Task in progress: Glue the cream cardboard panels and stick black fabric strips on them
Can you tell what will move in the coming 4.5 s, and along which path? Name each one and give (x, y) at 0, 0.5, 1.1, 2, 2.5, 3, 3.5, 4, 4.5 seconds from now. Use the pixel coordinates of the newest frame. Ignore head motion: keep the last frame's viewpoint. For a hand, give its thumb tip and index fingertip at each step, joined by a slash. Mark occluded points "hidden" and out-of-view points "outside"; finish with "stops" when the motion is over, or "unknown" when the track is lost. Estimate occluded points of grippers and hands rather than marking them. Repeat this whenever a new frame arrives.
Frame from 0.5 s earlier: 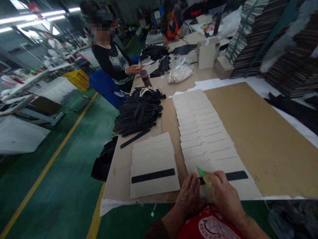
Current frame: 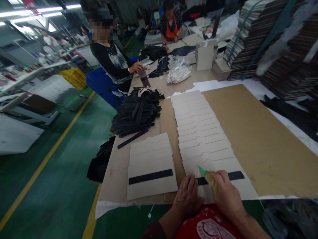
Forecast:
glue squeeze bottle with green nozzle: (210, 179) (200, 181) (217, 176) (226, 177) (239, 173) (249, 172) (243, 175) (245, 162) (238, 162)
left hand: (203, 201)/(198, 181) (203, 201)/(198, 181) (202, 200)/(198, 181) (201, 197)/(197, 180) stops
right hand: (215, 184)/(208, 175) (210, 186)/(201, 176) (221, 181)/(216, 173) (232, 179)/(229, 171) (242, 177)/(239, 169) (248, 175)/(248, 168) (243, 174)/(245, 170) (241, 161)/(247, 158) (237, 163)/(240, 159)

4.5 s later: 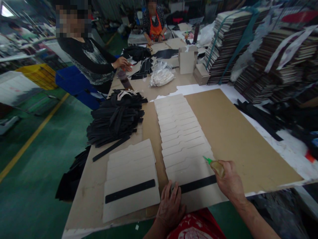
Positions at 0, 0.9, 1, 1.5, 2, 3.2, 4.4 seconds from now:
glue squeeze bottle with green nozzle: (217, 167) (205, 173) (199, 174) (187, 180) (186, 180) (211, 156) (212, 155)
left hand: (184, 204)/(181, 189) (185, 207)/(182, 190) (184, 207)/(182, 190) (186, 209)/(182, 191) (186, 209)/(182, 191) (177, 192)/(180, 190) (183, 200)/(180, 190)
right hand: (216, 167)/(218, 163) (201, 173)/(202, 168) (199, 174)/(199, 169) (189, 180)/(187, 174) (186, 182)/(183, 176) (210, 156)/(213, 153) (210, 155)/(213, 152)

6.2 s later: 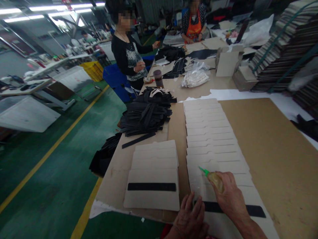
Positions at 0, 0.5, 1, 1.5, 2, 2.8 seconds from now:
glue squeeze bottle with green nozzle: (215, 180) (210, 181) (213, 168) (201, 168) (210, 168) (221, 166)
left hand: (207, 227)/(205, 206) (207, 226)/(205, 205) (209, 227)/(205, 205) (211, 227)/(204, 204) (211, 226)/(203, 205) (198, 205)/(202, 205)
right hand: (212, 180)/(213, 175) (211, 181)/(211, 176) (209, 168)/(212, 163) (204, 170)/(202, 164) (214, 168)/(213, 163) (225, 167)/(224, 161)

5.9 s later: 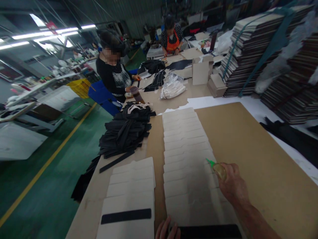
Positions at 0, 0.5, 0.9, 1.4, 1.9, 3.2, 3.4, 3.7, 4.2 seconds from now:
glue squeeze bottle with green nozzle: (219, 171) (209, 173) (207, 172) (208, 172) (207, 172) (196, 173) (189, 174) (182, 177) (178, 177)
right hand: (216, 171)/(218, 166) (210, 172)/(210, 167) (206, 172)/(207, 167) (207, 172)/(209, 168) (206, 172)/(208, 167) (194, 173)/(195, 168) (188, 174)/(188, 169) (182, 176)/(183, 171) (178, 178)/(177, 172)

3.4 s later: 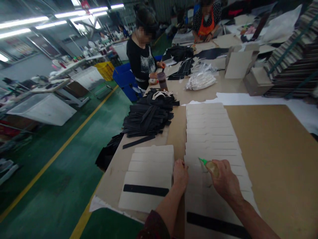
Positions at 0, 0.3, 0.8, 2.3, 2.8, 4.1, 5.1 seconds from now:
glue squeeze bottle with green nozzle: (212, 168) (205, 169) (201, 168) (206, 159) (207, 160) (233, 160) (239, 162)
left hand: (185, 167)/(184, 165) (185, 168)/(184, 164) (185, 168)/(184, 164) (184, 166)/(187, 155) stops
right hand: (212, 168)/(212, 163) (205, 168)/(206, 163) (200, 169)/(200, 163) (205, 159)/(205, 155) (207, 159)/(208, 154) (231, 160)/(234, 157) (239, 162)/(243, 159)

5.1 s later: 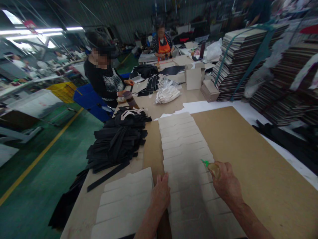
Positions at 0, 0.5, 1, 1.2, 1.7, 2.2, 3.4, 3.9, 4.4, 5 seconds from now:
glue squeeze bottle with green nozzle: (214, 169) (215, 168) (221, 161) (219, 157) (207, 161) (209, 159) (185, 167) (177, 168) (176, 168) (174, 157)
left hand: (166, 189)/(167, 174) (166, 189)/(167, 174) (166, 189)/(166, 174) (166, 189)/(167, 174) (166, 190)/(167, 175) (165, 191)/(167, 175) (166, 192)/(168, 175) (168, 193)/(169, 175) (168, 191)/(169, 176) (163, 175)/(167, 168)
right hand: (214, 169)/(216, 165) (212, 168)/(214, 164) (217, 160)/(223, 156) (216, 156)/(220, 153) (208, 159)/(209, 155) (205, 159)/(207, 155) (184, 166)/(185, 161) (177, 168)/(177, 163) (174, 168)/(175, 163) (174, 158)/(175, 153)

